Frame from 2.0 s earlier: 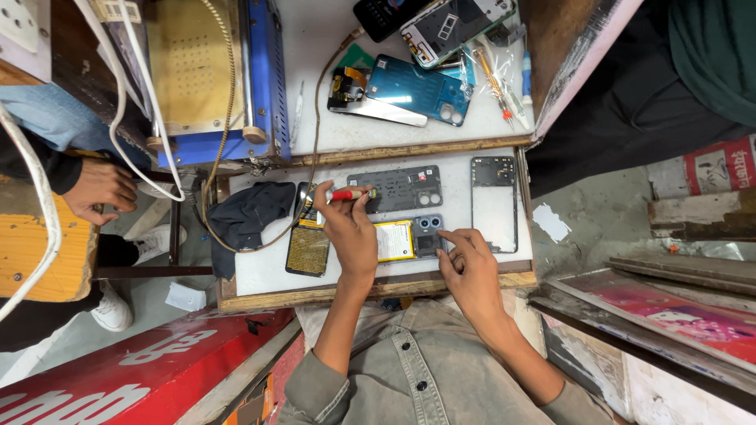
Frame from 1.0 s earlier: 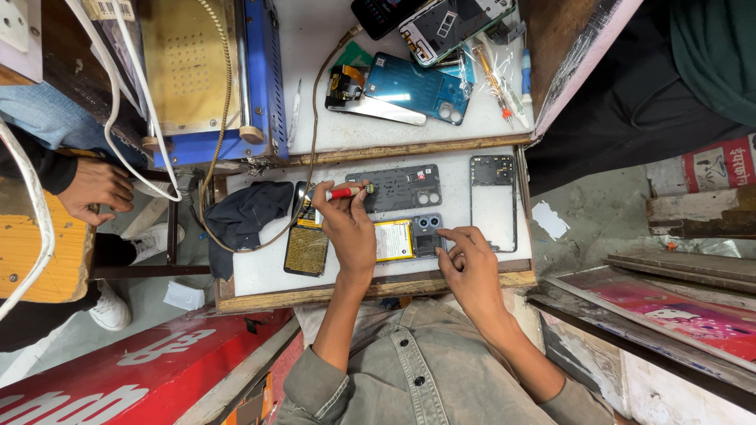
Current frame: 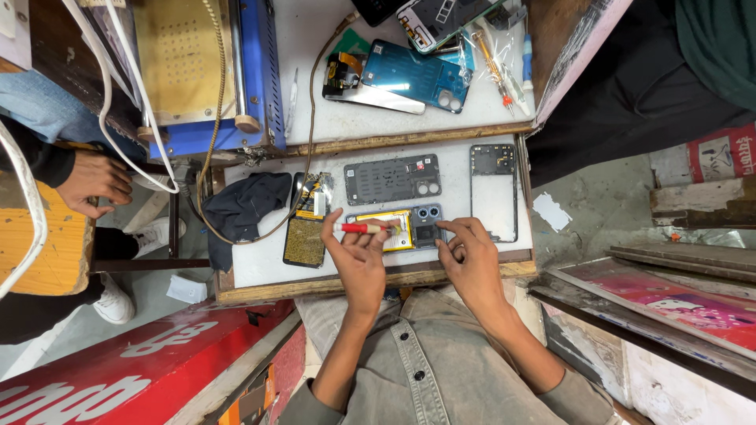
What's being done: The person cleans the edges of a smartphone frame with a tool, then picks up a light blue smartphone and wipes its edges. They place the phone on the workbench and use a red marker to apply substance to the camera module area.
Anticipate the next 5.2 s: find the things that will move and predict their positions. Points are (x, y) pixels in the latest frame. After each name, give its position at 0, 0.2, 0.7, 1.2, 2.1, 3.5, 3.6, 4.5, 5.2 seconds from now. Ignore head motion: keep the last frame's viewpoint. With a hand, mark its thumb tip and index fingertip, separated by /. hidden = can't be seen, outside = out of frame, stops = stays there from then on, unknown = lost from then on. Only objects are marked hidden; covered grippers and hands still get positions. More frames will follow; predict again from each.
red-handled precision screwdriver: (366, 229) (373, 240) (382, 242) (384, 242) (387, 244) (376, 243) (377, 243) (386, 245) (412, 245)
left hand: (382, 233)/(343, 209) (389, 244)/(354, 219) (395, 246)/(366, 221) (397, 246)/(371, 222) (397, 248)/(373, 223) (391, 246)/(357, 222) (393, 247)/(360, 223) (398, 250)/(370, 226) (416, 261)/(434, 234)
right hand: (439, 244)/(437, 224) (438, 248)/(437, 227) (437, 252)/(437, 231) (437, 253)/(437, 230) (422, 259)/(420, 242) (431, 267)/(418, 245) (431, 267)/(418, 245) (434, 262)/(427, 248) (438, 261)/(438, 251)

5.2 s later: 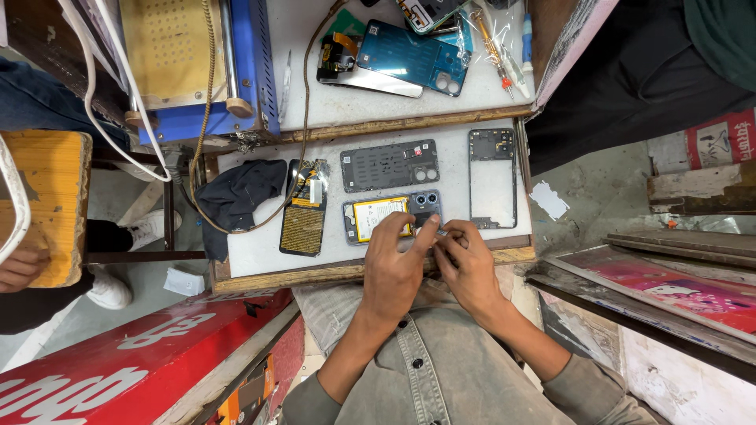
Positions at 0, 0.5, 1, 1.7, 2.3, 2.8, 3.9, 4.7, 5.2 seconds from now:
red-handled precision screwdriver: (410, 230) (422, 218) hidden hidden hidden (360, 175) (405, 176) (419, 179) (420, 180)
left hand: (414, 247)/(433, 218) (415, 241)/(424, 209) (416, 243)/(430, 215) (412, 245)/(427, 215) (412, 246)/(431, 215) (370, 184)/(343, 158) (414, 182)/(390, 148) (425, 187)/(410, 151) (425, 188)/(410, 154)
right hand: (437, 247)/(437, 237) (450, 238)/(450, 216) (451, 231)/(446, 212) stops

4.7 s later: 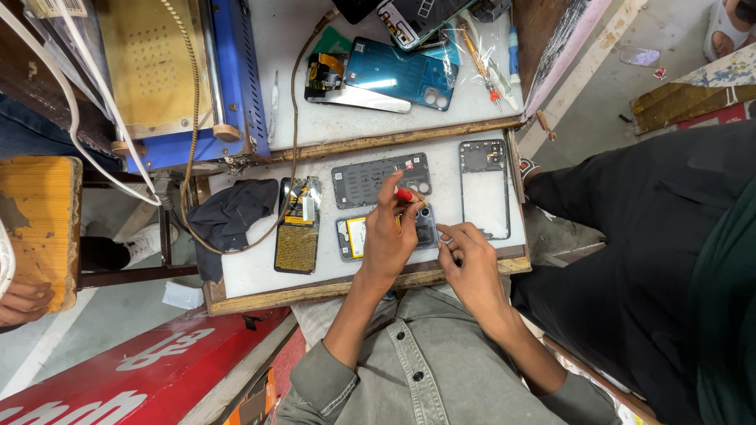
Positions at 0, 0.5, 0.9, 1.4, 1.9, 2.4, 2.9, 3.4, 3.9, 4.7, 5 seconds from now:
red-handled precision screwdriver: (410, 197) (410, 198) hidden hidden hidden hidden hidden hidden hidden (365, 176) (364, 177)
left hand: (417, 204)/(399, 171) (416, 205)/(399, 173) (432, 212)/(436, 183) (435, 220)/(450, 178) (430, 215)/(440, 178) (435, 218)/(450, 174) (441, 211)/(440, 179) (431, 217)/(443, 177) (436, 229)/(454, 180) (369, 182)/(350, 161) (369, 182)/(351, 159)

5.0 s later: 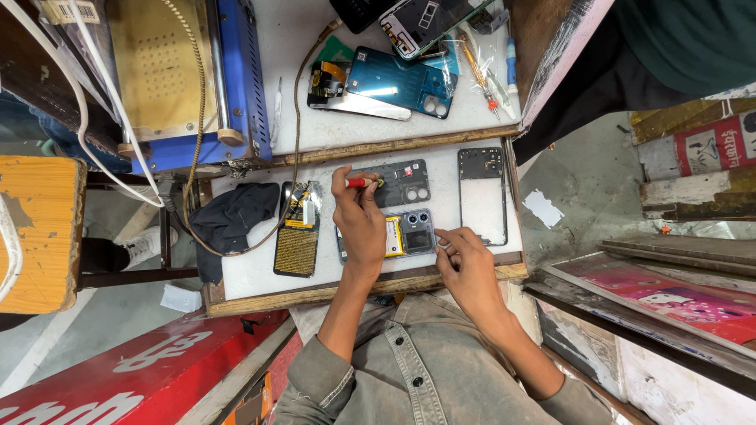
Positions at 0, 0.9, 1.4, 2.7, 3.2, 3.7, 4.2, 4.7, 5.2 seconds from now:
red-handled precision screwdriver: (364, 182) (399, 241) (411, 246) (417, 251) (403, 248) (416, 250) (433, 253) (442, 237) (450, 224)
left hand: (369, 187)/(352, 165) (412, 243)/(381, 215) (417, 248)/(399, 223) (420, 253)/(409, 231) (414, 250)/(390, 228) (421, 252)/(406, 231) (430, 254)/(432, 233) (447, 270)/(462, 238) (452, 268)/(469, 240)
right hand: (436, 251)/(433, 232) (445, 255)/(439, 239) (446, 257)/(440, 241) (435, 245)/(438, 245) (434, 246)/(436, 245) (439, 247)/(438, 243) (444, 248)/(441, 244) (458, 248)/(448, 243) (461, 256)/(452, 250)

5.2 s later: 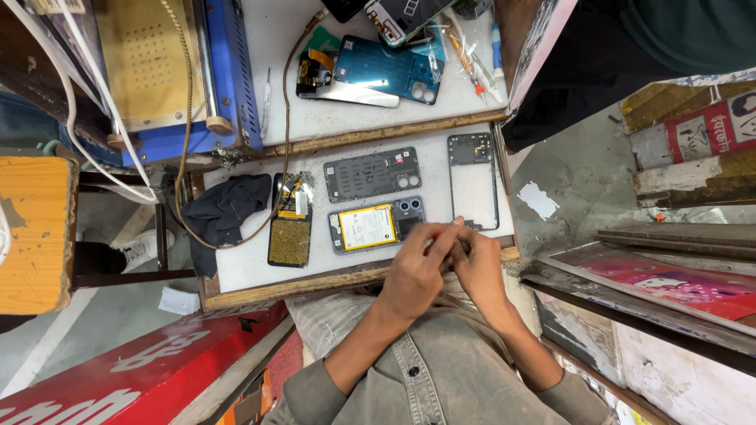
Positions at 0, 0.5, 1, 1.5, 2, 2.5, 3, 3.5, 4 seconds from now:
red-handled precision screwdriver: (441, 207) (448, 197) (424, 210) (405, 220) (435, 239) hidden hidden hidden (330, 164)
left hand: (443, 249)/(458, 218) (434, 247)/(440, 227) (434, 214)/(423, 198) (417, 226)/(399, 189) (436, 253)/(450, 230) (436, 249)/(445, 218) (437, 252)/(451, 224) (420, 242)/(425, 201) (340, 169)/(306, 142)
right hand: (453, 240)/(444, 235) (445, 242)/(438, 218) (449, 240)/(442, 216) (451, 240)/(440, 229) (449, 239)/(441, 230) (447, 238)/(440, 229) (448, 241)/(442, 236) (445, 240)/(433, 232) (421, 237)/(420, 207)

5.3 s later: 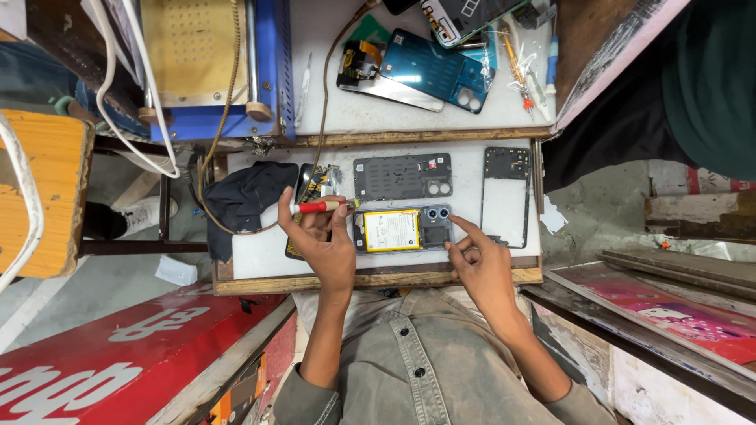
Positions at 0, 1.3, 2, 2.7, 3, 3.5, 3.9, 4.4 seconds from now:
red-handled precision screwdriver: (324, 207) (320, 215) (318, 214) (334, 212) (342, 211) (356, 209) (335, 209) (329, 215)
left hand: (342, 207)/(289, 188) (338, 213)/(289, 196) (337, 213)/(289, 196) (362, 213)/(350, 193) (371, 214)/(366, 194) (363, 216)/(357, 188) (348, 213)/(308, 183) (344, 217)/(308, 196)
right hand: (446, 247)/(449, 217) (446, 250)/(449, 218) (445, 248)/(449, 217) (447, 249)/(450, 217) (446, 248)/(450, 217) (448, 249)/(450, 218) (449, 247)/(450, 222) (401, 253)/(392, 235)

